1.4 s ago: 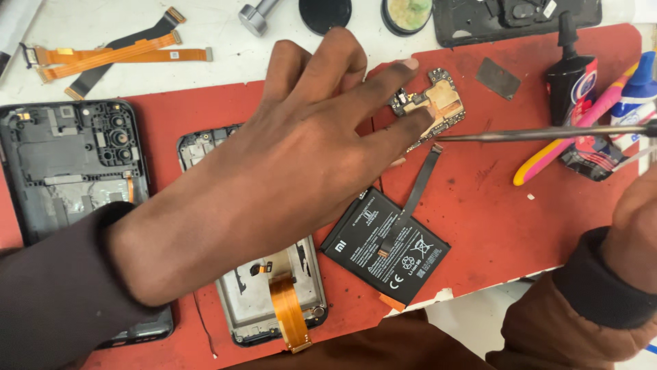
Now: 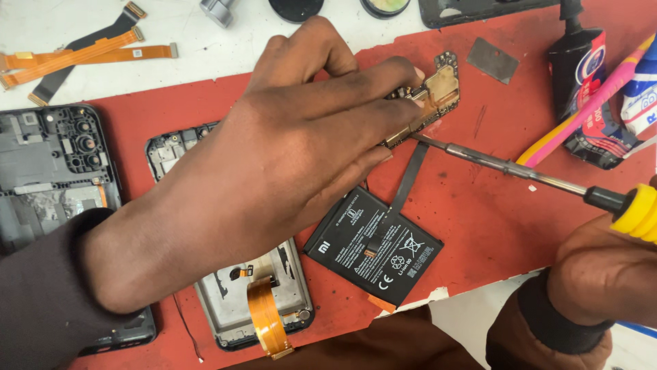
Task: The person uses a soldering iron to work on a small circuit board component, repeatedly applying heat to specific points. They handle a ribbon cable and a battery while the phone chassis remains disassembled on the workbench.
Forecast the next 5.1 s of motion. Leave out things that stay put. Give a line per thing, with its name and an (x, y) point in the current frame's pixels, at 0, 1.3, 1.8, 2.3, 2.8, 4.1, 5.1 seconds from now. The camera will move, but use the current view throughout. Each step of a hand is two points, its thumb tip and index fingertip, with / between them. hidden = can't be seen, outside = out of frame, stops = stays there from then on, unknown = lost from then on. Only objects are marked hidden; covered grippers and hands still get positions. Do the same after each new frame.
yellow-handled soldering iron: (549, 181) (547, 179) (563, 172) (555, 173) (553, 168) (557, 168) (555, 159)
left hand: (393, 167)/(438, 103) (382, 175)/(413, 121) (382, 173)/(415, 118) (382, 173)/(409, 123) (385, 171)/(413, 119) (387, 170)/(409, 120) (384, 171)/(406, 123)
right hand: outside outside outside outside outside outside outside/(650, 161)

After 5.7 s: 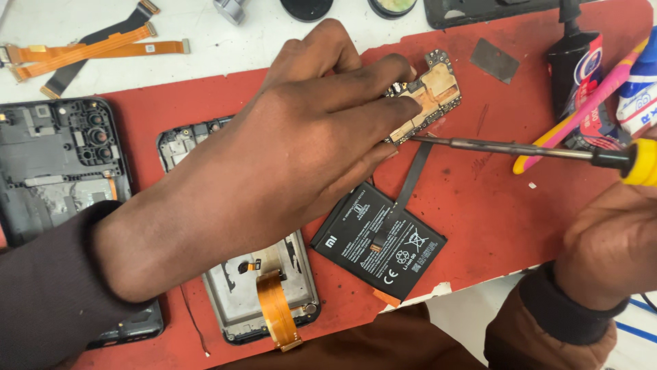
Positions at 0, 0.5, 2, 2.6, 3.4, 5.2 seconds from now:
left hand: (396, 160)/(420, 111) (396, 157)/(419, 108) (389, 161)/(417, 114) (372, 157)/(412, 118) (371, 161)/(414, 115) (363, 157)/(410, 114)
right hand: outside/(642, 152) outside/(639, 156) outside/(649, 156) outside/(651, 156) outside outside/(656, 159)

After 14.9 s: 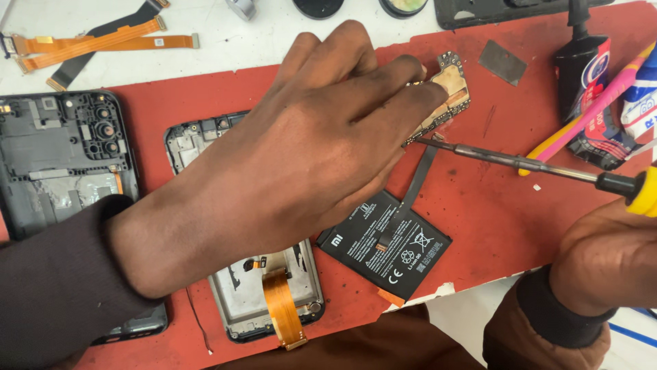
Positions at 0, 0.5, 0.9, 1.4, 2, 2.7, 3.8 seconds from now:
left hand: (392, 162)/(442, 88) (381, 167)/(440, 83) (385, 167)/(441, 82) (386, 173)/(440, 83) (371, 155)/(440, 82) (374, 160)/(442, 86) (377, 157)/(442, 88)

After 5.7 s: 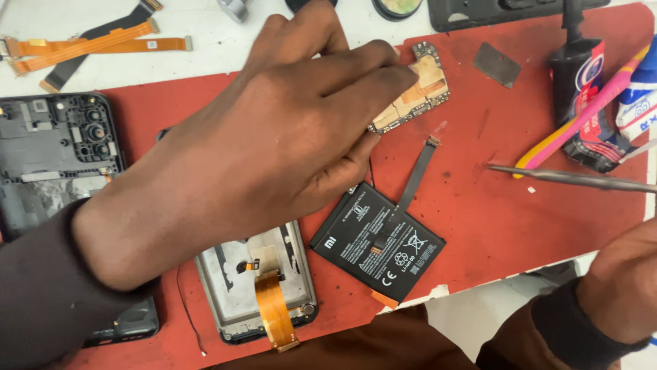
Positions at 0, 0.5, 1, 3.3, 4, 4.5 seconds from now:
yellow-handled soldering iron: (611, 184) (609, 183) (543, 199) (581, 161) (532, 158) (548, 145)
left hand: (361, 152)/(405, 72) (360, 144)/(398, 72) (354, 146)/(393, 74) (353, 125)/(403, 72) (357, 130)/(400, 74) (331, 126)/(402, 68)
right hand: outside/(656, 241) outside/(656, 252) (600, 275)/(607, 278) (646, 222)/outside (623, 208)/(633, 200) (652, 244)/outside

